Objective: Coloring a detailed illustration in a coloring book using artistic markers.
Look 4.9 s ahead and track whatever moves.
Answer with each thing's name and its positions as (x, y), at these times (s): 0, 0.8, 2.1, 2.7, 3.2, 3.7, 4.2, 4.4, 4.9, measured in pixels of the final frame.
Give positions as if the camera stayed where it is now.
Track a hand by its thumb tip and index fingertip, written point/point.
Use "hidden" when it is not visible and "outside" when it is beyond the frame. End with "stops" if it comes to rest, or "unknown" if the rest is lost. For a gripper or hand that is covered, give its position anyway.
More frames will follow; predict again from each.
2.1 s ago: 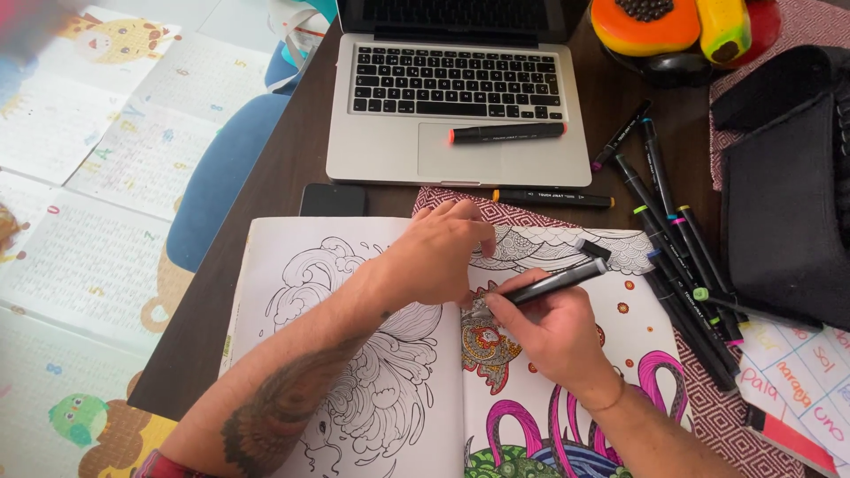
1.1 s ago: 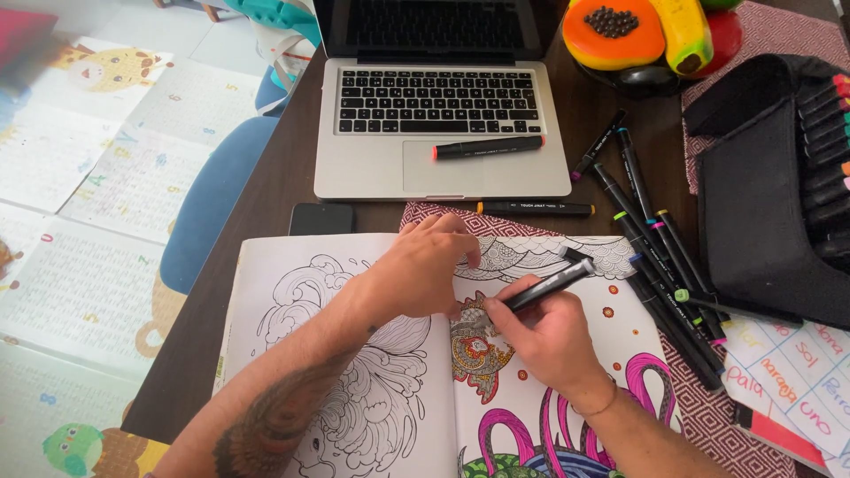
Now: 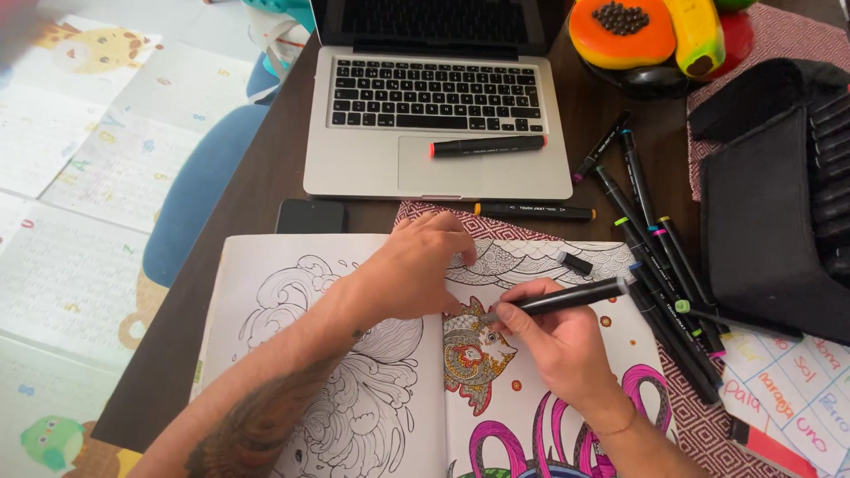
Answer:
left hand: (454, 317)/(467, 267) (456, 316)/(467, 252) stops

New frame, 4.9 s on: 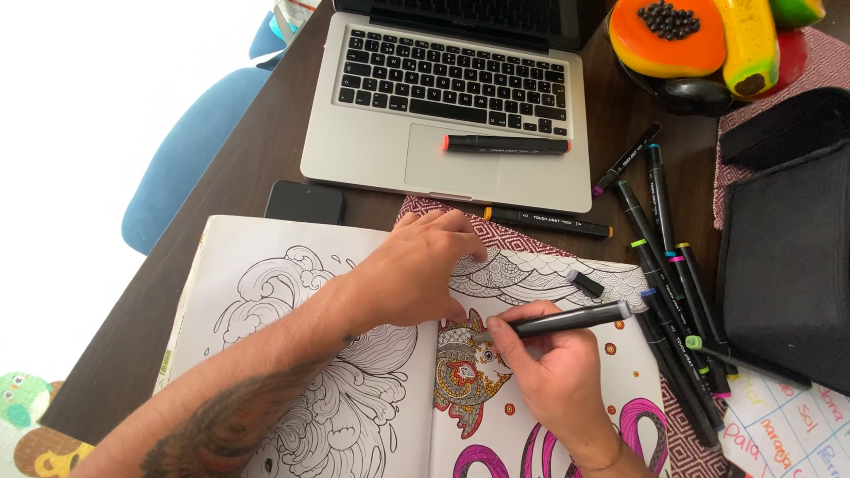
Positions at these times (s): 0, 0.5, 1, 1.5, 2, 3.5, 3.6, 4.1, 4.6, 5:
black marker with gray end: (556, 321) (550, 323) (549, 322) (561, 320) (551, 319) (544, 315) stops

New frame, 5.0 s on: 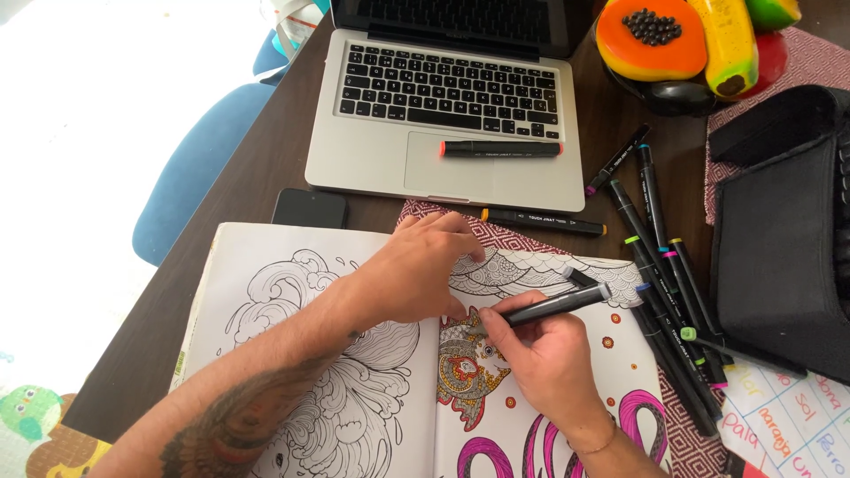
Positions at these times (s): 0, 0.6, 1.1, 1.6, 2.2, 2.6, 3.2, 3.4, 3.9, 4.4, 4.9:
black marker with gray end: (545, 307) (547, 306) (548, 306) (547, 307) (549, 306) (551, 307) (551, 308) (551, 306) (551, 308) (566, 311) (553, 297)
right hand: (486, 319)/(493, 321) (490, 314)/(493, 316) (489, 317)/(494, 321) (487, 318)/(492, 319) (491, 313)/(493, 315) (494, 314)/(498, 318) (493, 314)/(497, 316) (493, 313)/(497, 313) (494, 314)/(498, 316) (517, 316)/(513, 311) (501, 308)/(504, 308)

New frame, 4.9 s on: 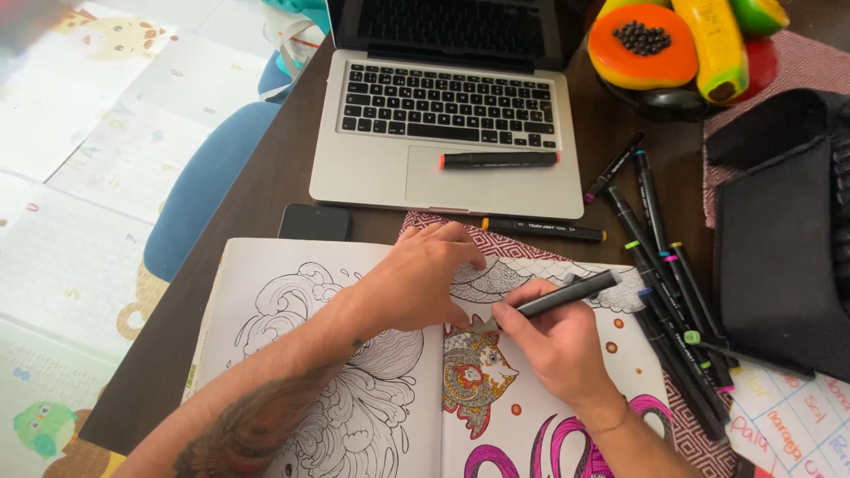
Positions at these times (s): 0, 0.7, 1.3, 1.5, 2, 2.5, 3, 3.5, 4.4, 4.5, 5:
black marker with gray end: (552, 300) (542, 307) (539, 306) (538, 306) (536, 305) (534, 306) (537, 303) stops
right hand: (501, 313)/(504, 313) (485, 333)/(490, 328) (484, 334)/(492, 331) (483, 332)/(490, 329) (480, 334)/(487, 328) (480, 334)/(486, 330) (482, 329)/(489, 328) (482, 327)/(487, 326) (484, 320)/(491, 320) stops

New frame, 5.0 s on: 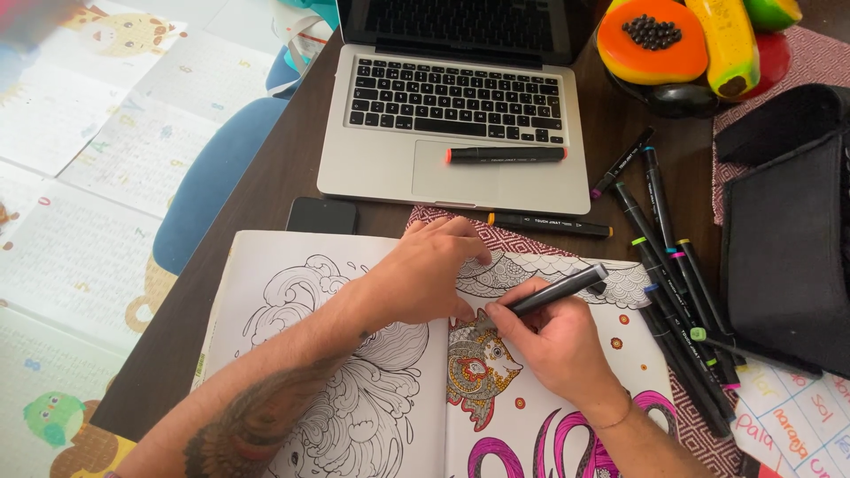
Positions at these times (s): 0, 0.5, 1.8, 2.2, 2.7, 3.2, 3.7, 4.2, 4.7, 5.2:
black marker with gray end: (547, 293) (547, 293) (547, 292) (555, 292) (549, 281) (566, 292) (549, 316) (552, 325) stops
left hand: (467, 325)/(485, 264) (467, 323)/(485, 264) (467, 324)/(485, 265) (468, 324)/(485, 265) (473, 304)/(487, 256) (470, 303)/(485, 251) (449, 328)/(487, 273) (458, 326)/(484, 276) stops
right hand: (493, 314)/(499, 316) (491, 314)/(499, 314) (492, 311)/(500, 313) (501, 307)/(506, 309) (495, 304)/(500, 304) (514, 303)/(512, 292) (500, 327)/(499, 312) (493, 329)/(498, 325) stops

